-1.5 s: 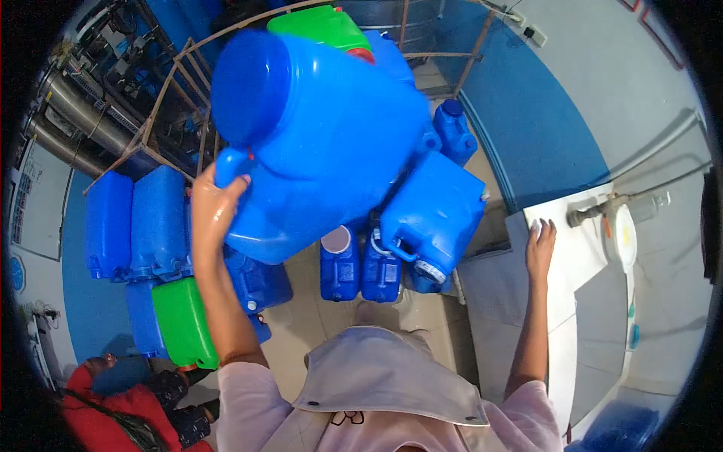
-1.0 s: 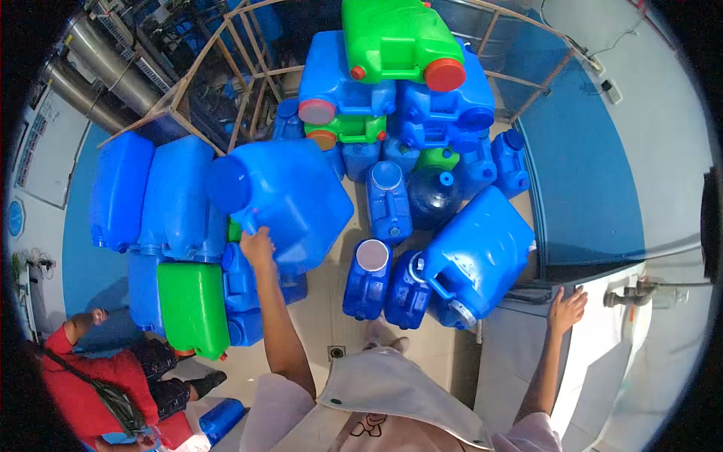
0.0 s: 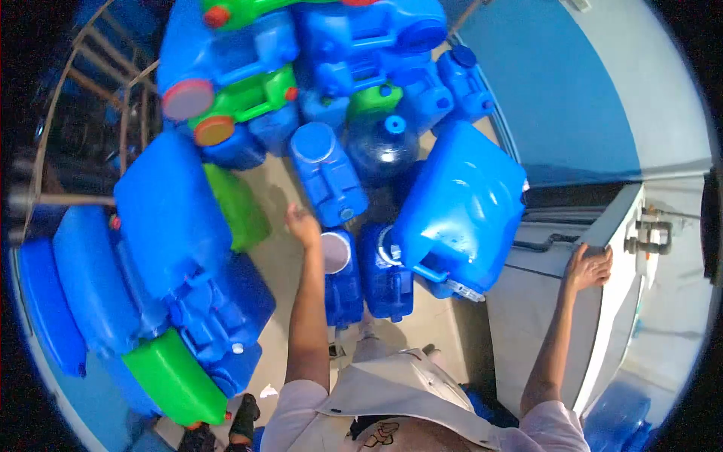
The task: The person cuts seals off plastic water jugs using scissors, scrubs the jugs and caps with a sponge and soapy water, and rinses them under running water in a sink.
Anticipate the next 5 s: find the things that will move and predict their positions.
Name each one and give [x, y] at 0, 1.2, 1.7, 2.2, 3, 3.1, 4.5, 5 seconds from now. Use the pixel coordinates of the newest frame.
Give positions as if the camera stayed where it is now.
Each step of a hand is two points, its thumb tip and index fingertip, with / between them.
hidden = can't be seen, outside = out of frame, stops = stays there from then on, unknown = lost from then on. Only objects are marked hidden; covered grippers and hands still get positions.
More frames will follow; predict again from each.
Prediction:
blue plastic jerry can: [330, 180] hidden hidden [619, 380] [626, 386] [626, 390] [629, 398] [629, 398]
large blue screw cap: [313, 142] hidden hidden [616, 400] [619, 405] [618, 409] [606, 407] [606, 407]
small blue spout cap: [347, 214] hidden [638, 386] [617, 348] [616, 369] [616, 371] [631, 355] [638, 350]
teal-handled scissors: hidden [639, 304] [639, 304] [639, 304] [638, 306] [635, 315] [629, 368] [635, 386]
right hand: [587, 243]/[611, 246] [629, 324]/[631, 305] [623, 394]/[624, 388] [635, 389]/[635, 384] [640, 315]/[639, 315] [637, 323]/[634, 325] [631, 375]/[628, 375] [640, 391]/[632, 399]

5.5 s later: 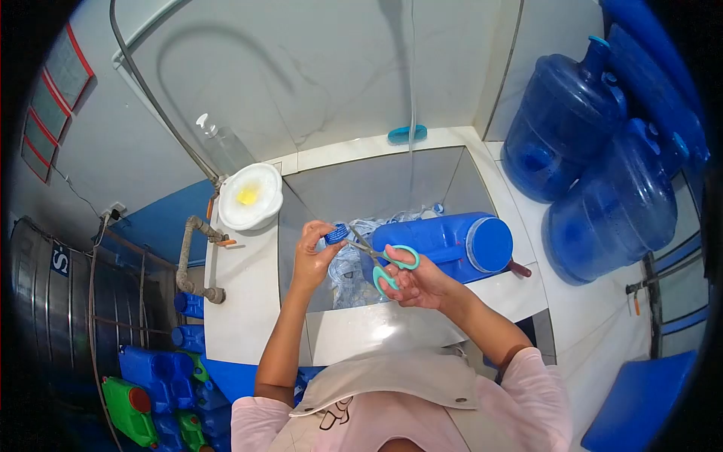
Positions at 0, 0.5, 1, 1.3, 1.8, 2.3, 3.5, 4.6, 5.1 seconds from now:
blue plastic jerry can: [437, 246] [437, 246] [437, 246] [437, 246] [437, 246] [437, 246] [437, 246] [359, 275] [347, 279]
large blue screw cap: [490, 245] [490, 245] [490, 245] [490, 245] [490, 245] [490, 245] [490, 245] [410, 258] [372, 268]
small blue spout cap: [336, 235] [334, 238] [346, 257] [347, 252] hidden hidden [340, 245] [253, 266] [253, 266]
teal-handled scissors: [381, 257] [363, 262] [356, 248] [356, 259] [347, 258] [346, 248] [348, 220] [415, 229] [337, 246]
left hand: [344, 244]/[339, 236] [344, 245]/[335, 239] [358, 268]/[355, 256] [361, 266]/[360, 253] [359, 263]/[363, 251] [354, 262]/[360, 252] [327, 235]/[332, 228] [378, 252]/[378, 239] [362, 292]/[339, 275]
right hand: [390, 243]/[390, 285] [361, 266]/[369, 287] [365, 259]/[365, 241] [373, 263]/[366, 248] [368, 259]/[360, 246] [366, 250]/[362, 235] [365, 226]/[364, 212] [409, 234]/[413, 227] [338, 250]/[349, 230]

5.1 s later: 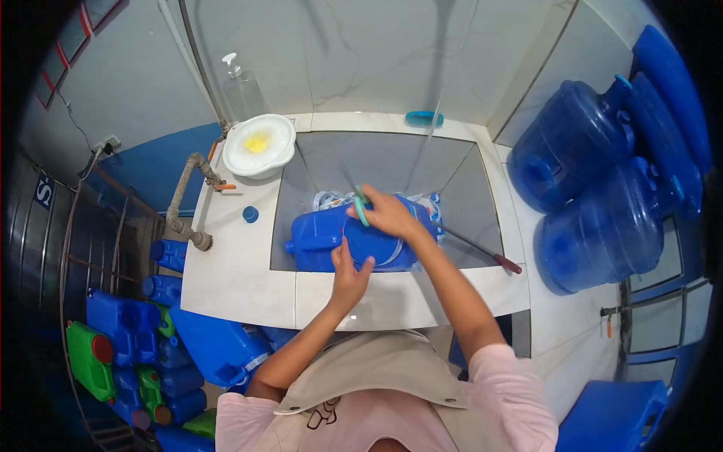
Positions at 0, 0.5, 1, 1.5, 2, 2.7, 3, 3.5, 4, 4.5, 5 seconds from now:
large blue screw cap: [374, 235] [377, 235] [385, 234] [377, 228] [352, 226] [340, 204] [338, 209] [329, 216] [343, 220] [330, 186] [268, 134]
teal-handled scissors: [357, 200] [405, 221] [376, 149] [389, 224] [390, 164] [384, 240] [384, 245] [372, 251] [376, 205] [339, 162] [371, 161]
blue-and-white plastic cap seal: hidden hidden [400, 238] [370, 222] [334, 204] [335, 198] [334, 205] [326, 213] [340, 216] [328, 186] hidden
left hand: [364, 256]/[342, 235] [372, 224]/[350, 217] [399, 237]/[383, 208] [373, 227]/[354, 208] [346, 221]/[337, 219] [339, 213]/[327, 198] [338, 220]/[327, 205] [330, 228]/[322, 212] [345, 231]/[338, 212] [342, 198]/[333, 185] [263, 157]/[248, 144]
right hand: [352, 206]/[365, 190] [385, 226]/[396, 208] [380, 140]/[361, 150] [381, 224]/[389, 208] [384, 168]/[370, 172] [400, 228]/[383, 275] [400, 235]/[382, 282] [388, 240]/[367, 288] [367, 224]/[383, 216] [352, 173]/[352, 155] [377, 163]/[380, 158]

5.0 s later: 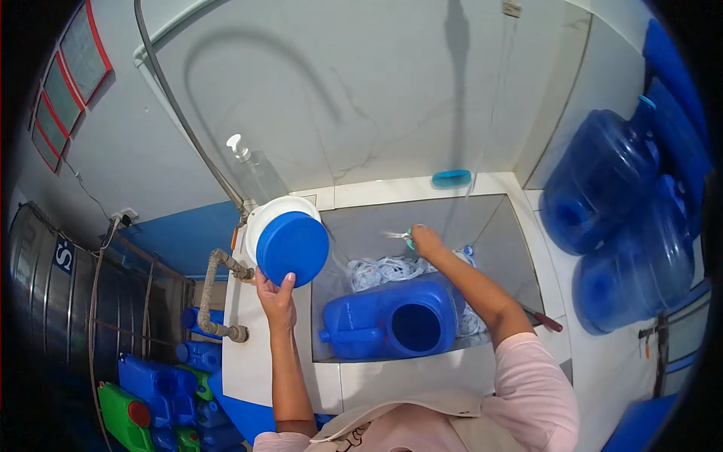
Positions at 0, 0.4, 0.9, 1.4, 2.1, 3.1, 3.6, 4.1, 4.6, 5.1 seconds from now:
blue plastic jerry can: [390, 320] [390, 320] [390, 320] [390, 320] [390, 320] [390, 320] [402, 272] [396, 274] [376, 287] [381, 290]
large blue screw cap: [293, 249] [346, 271] [345, 289] [382, 268] [374, 251] [285, 305] stops
teal-handled scissors: [402, 236] [369, 192] stops
yellow sponge: [280, 232] [280, 232] [317, 238] [364, 245] [396, 233] [386, 319] [427, 239] [380, 294] [407, 263] [436, 279]
left hand: [292, 273]/[272, 257] [328, 274]/[326, 259] [330, 279]/[340, 269] [352, 254]/[381, 247] [348, 249]/[374, 251] [332, 323]/[311, 299] [392, 263]/[378, 260] [374, 262]/[362, 274] [338, 271]/[335, 287] [339, 273]/[335, 287]
right hand: [409, 238]/[412, 232] [375, 188]/[376, 188] [278, 241]/[272, 231] [372, 256]/[365, 237] [389, 235]/[394, 237] [393, 320]/[389, 317] [426, 249]/[430, 236] [384, 299]/[376, 288] [405, 266]/[403, 261] [430, 280]/[429, 282]

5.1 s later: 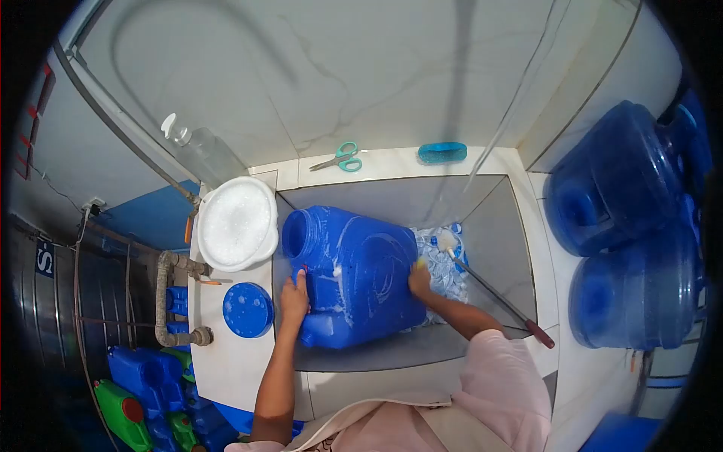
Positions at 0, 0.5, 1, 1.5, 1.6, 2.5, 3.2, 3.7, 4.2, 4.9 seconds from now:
blue plastic jerry can: [356, 277] [355, 278] [381, 285] [388, 286] [390, 288] [369, 281] [421, 279] [421, 360] [412, 357] [398, 335]
yellow sponge: [419, 264] [370, 216] [383, 236] [360, 214] [362, 207] [380, 284] [509, 205] [472, 354] hidden hidden
left hand: [302, 270]/[299, 283] [300, 271]/[298, 281] [362, 282]/[348, 283] [353, 270]/[343, 246] [354, 273]/[347, 249] [326, 245]/[308, 231] [413, 257]/[394, 248] [422, 383]/[419, 375] [404, 448]/[404, 448] [407, 383]/[410, 374]
right hand: [411, 266]/[410, 267] [365, 223]/[368, 216] [385, 229]/[382, 233] [367, 226]/[370, 212] [371, 210]/[374, 203] [372, 318]/[385, 280] [500, 205]/[498, 198] [472, 357]/[466, 349] [432, 345]/[427, 329] [447, 324]/[440, 310]

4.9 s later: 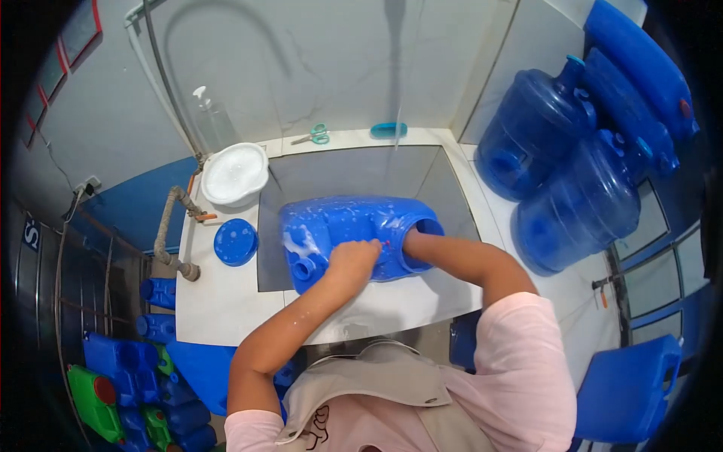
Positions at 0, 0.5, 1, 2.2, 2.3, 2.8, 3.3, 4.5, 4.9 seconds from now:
blue plastic jerry can: [359, 240] [360, 232] [359, 227] [348, 209] [351, 199] [362, 196] [381, 189] [369, 190] [349, 208]
left hand: [368, 259]/[369, 250] [373, 272]/[373, 268] [369, 288]/[366, 292] [338, 200]/[330, 186] [341, 190]/[329, 185] [349, 181]/[336, 181] [390, 171]/[382, 154] [371, 172]/[359, 166] [322, 214]/[314, 210]
right hand: [399, 234]/[391, 224] [393, 249]/[389, 242] [367, 242]/[364, 231] [318, 132]/[314, 135] [367, 124]/[363, 128] [389, 127]/[384, 130] [391, 123]/[387, 127] [394, 124]/[390, 127] [359, 133]/[355, 137]

